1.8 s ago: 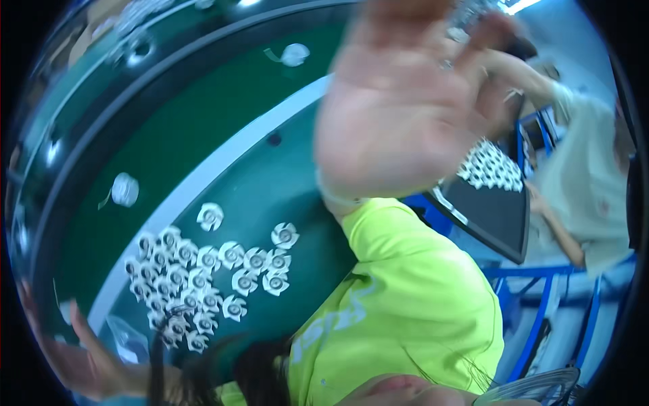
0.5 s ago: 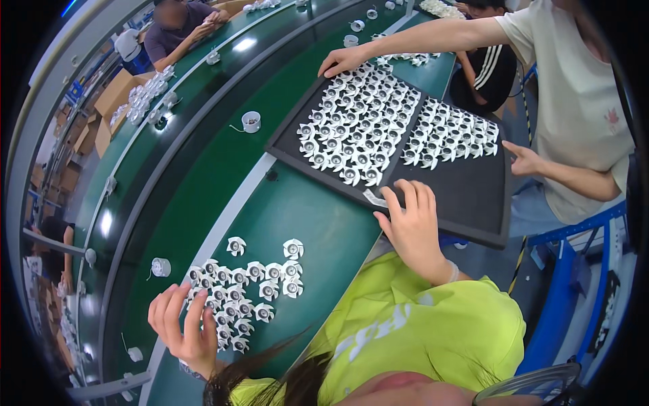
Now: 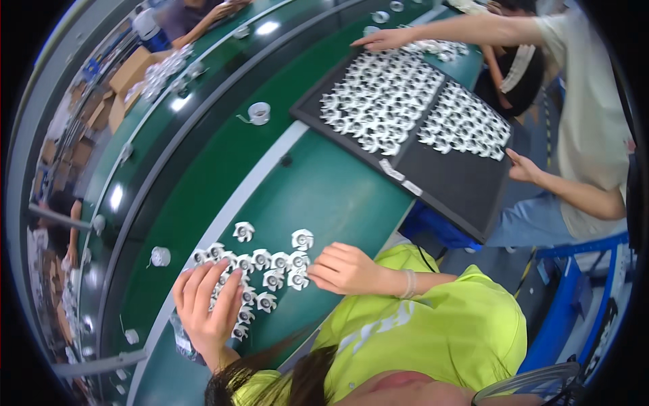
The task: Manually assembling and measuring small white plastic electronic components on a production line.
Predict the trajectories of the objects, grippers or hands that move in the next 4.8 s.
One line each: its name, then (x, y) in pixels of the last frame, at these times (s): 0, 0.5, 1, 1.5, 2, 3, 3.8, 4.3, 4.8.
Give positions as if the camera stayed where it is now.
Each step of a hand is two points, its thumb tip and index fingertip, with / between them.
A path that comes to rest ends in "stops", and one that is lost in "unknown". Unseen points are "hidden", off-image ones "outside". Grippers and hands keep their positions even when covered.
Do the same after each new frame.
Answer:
white fan housing with wire: (259, 113) (251, 116) (238, 212) (246, 206) (240, 220) (199, 170) stops
white fan housing with wire: (371, 31) (371, 31) (371, 31) (371, 31) (371, 31) (371, 31) (371, 31) (317, 45) (340, 85)
left hand: (242, 285)/(240, 274) (258, 262)/(252, 246) (257, 252)/(254, 240) (254, 261)/(259, 255) (256, 266)/(260, 260) (253, 266)/(259, 260) (258, 262)/(260, 258) (263, 262)/(263, 259) (266, 269)/(264, 264)
right hand: (315, 273)/(313, 269) (261, 122)/(239, 114) (261, 220)/(250, 198) (253, 224)/(235, 204) (252, 231)/(235, 211) (239, 202)/(236, 198) (340, 91)/(329, 80) (322, 59)/(312, 47) (358, 90)/(339, 68)

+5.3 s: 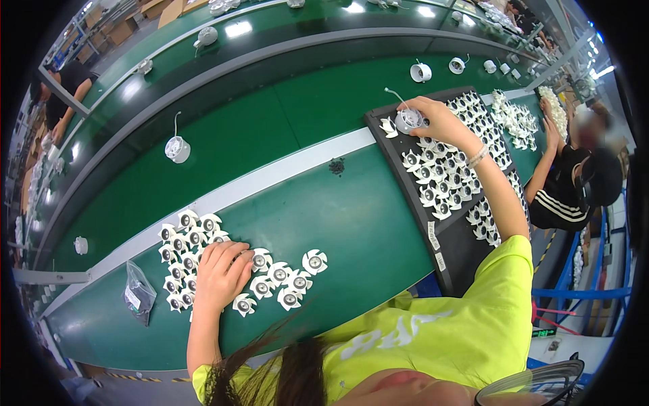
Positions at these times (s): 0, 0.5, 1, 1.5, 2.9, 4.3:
white fan housing with wire: (409, 120) (394, 125) (387, 137) (352, 93) (271, 120) (271, 120)
white fan housing with wire: (420, 72) (420, 72) (420, 72) hidden (419, 129) (322, 89)
white fan housing with wire: (457, 65) (457, 65) (457, 65) (457, 65) (457, 65) (414, 91)
left hand: (250, 261)/(249, 254) (250, 267)/(250, 259) (252, 272)/(252, 262) (248, 278)/(248, 267) (248, 280)/(248, 270) (243, 277)/(244, 268)
right hand: (415, 133)/(403, 110) (419, 136)/(406, 111) (427, 144)/(413, 120) (395, 84)/(390, 67) (408, 142)/(408, 118) (418, 89)/(414, 82)

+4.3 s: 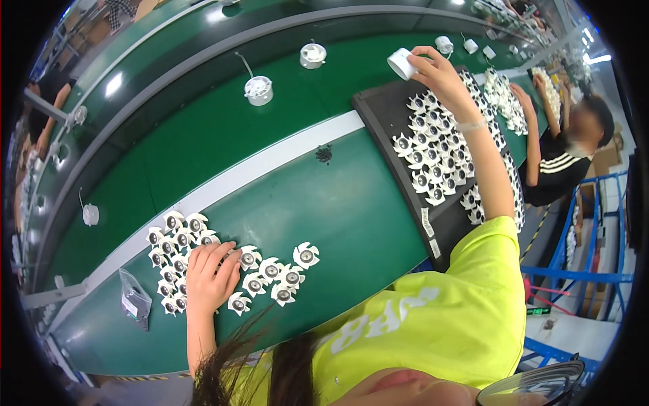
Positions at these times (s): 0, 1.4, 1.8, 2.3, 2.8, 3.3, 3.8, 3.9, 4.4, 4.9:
white fan housing with wire: (312, 56) (312, 56) (312, 56) (243, 86) (378, 118) (410, 129) (464, 147) (478, 157) (400, 207) (308, 191)
white fan housing with wire: (403, 63) (411, 127) (407, 111) (358, 63) (416, 62) stops
white fan impeller: (313, 53) (313, 53) (313, 53) (330, 87) (344, 121) (328, 136) (301, 162) (312, 173) hidden hidden
left hand: (236, 262)/(237, 253) (407, 267)/(422, 240) (373, 284)/(396, 260) (241, 97)/(241, 72) (339, 141)/(340, 100) (325, 142)/(339, 123) (290, 177)/(279, 136) (294, 181)/(287, 141) (318, 205)/(319, 175) (273, 192)/(277, 174)
right hand: (411, 61)/(406, 54) (397, 144)/(385, 122) (394, 122)/(382, 100) (346, 80)/(335, 56) (345, 116)/(330, 97) (341, 133)/(327, 108) (384, 169)/(395, 108) (383, 186)/(402, 117) (335, 227)/(345, 190) (306, 206)/(275, 154)

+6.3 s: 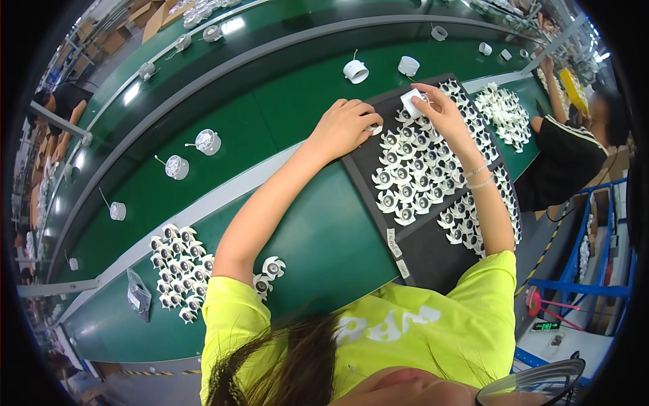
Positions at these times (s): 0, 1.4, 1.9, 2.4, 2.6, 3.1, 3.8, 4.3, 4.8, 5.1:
white fan housing with wire: (414, 101) (321, 75) stops
white fan housing with wire: (355, 71) (322, 84) (395, 120) (371, 132) (370, 116) (391, 139) (342, 61) (369, 104) (375, 136) (379, 136)
white fan housing with wire: (409, 66) (380, 74) (417, 68) (385, 95) (406, 77) (418, 91) (387, 95) (390, 106) (371, 66) (331, 73)
white fan housing with wire: (439, 32) (439, 32) (439, 32) (439, 32) (439, 32) (439, 32) (439, 32) (439, 32) (439, 32) (349, 39)
left hand: (369, 132)/(378, 121) (319, 94)/(325, 78) (395, 135)/(389, 104) (372, 151)/(364, 131) (374, 139)/(364, 118) (395, 156)/(388, 133) (358, 75)/(353, 55) (360, 121)/(365, 98) (365, 151)/(380, 129) (370, 151)/(385, 129)
right hand: (414, 101)/(410, 89) (384, 72)/(373, 61) (430, 74)/(422, 62) (397, 97)/(387, 86) (424, 78)/(405, 71) (433, 88)/(418, 88) (386, 117)/(385, 91) (387, 134)/(383, 110) (372, 80)/(370, 61) (359, 49)/(348, 36)

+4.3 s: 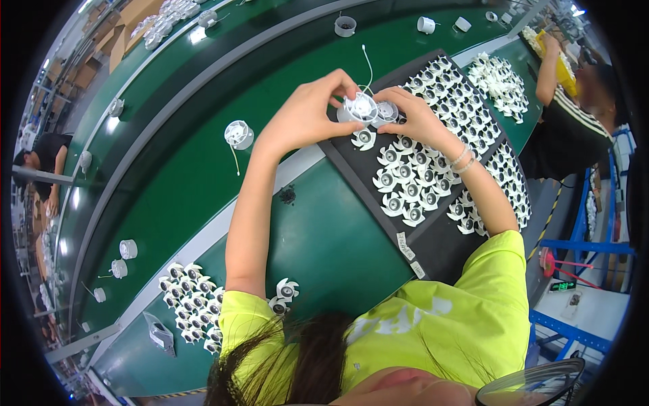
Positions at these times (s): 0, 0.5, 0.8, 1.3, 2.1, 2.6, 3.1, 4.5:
white fan housing with wire: (358, 109) (369, 137) (372, 136) (372, 139) hidden hidden (172, 210) (172, 210)
white fan housing with wire: (384, 113) (354, 65) (309, 83) stops
white fan housing with wire: (345, 26) (345, 26) (318, 30) (345, 39) (382, 112) (373, 117) (378, 117) (217, 155)
white fan housing with wire: (426, 24) (426, 24) (426, 24) (426, 24) (426, 24) (426, 24) (426, 24) (382, 120)
white fan housing with wire: (462, 23) (462, 23) (462, 23) (462, 23) (462, 23) (462, 23) (462, 23) (401, 40)
left hand: (351, 126)/(352, 99) (359, 152)/(373, 127) (365, 151)/(378, 126) (369, 151)/(377, 126) (327, 90)/(325, 63) (324, 80)/(318, 52) (386, 133)/(393, 117) (387, 134)/(393, 115)
right hand: (381, 129)/(372, 104) (354, 71)/(350, 49) (334, 36)/(319, 25) (384, 40)/(378, 30) (401, 117)/(396, 93) (393, 127)/(382, 99) (386, 43)/(381, 26) (403, 51)/(397, 33)

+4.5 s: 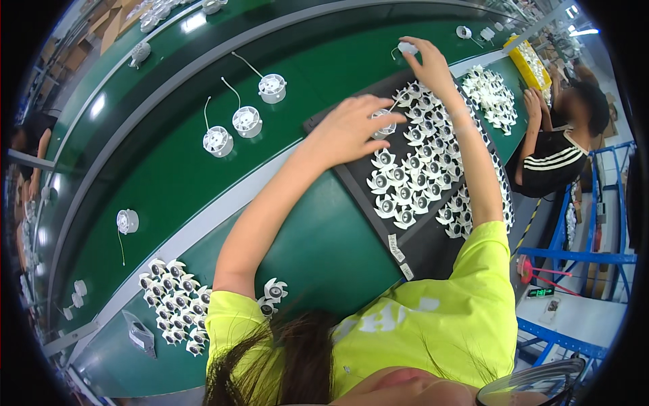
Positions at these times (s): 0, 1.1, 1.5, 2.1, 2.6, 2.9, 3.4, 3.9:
black foam tray of impellers: (424, 183) (424, 183) (424, 183) (424, 183) (424, 183) (439, 186) stops
white fan housing with wire: (382, 123) (256, 108) stops
white fan housing with wire: (408, 48) (392, 151) (390, 152) (391, 146) (398, 137) (416, 143) (400, 147) (407, 143)
left hand: (383, 137)/(391, 119) (336, 77)/(337, 54) (382, 161)/(389, 138) (380, 160)/(395, 137) (364, 153)/(383, 130) (363, 150)/(383, 129) (344, 144)/(358, 121) (345, 149)/(354, 120)
right hand: (404, 58)/(399, 41) (400, 150)/(394, 154) (399, 140)/(392, 140) (424, 137)/(415, 135) (410, 232)/(419, 227) (383, 251)/(398, 246) (389, 249)/(393, 245) (385, 253)/(394, 246)

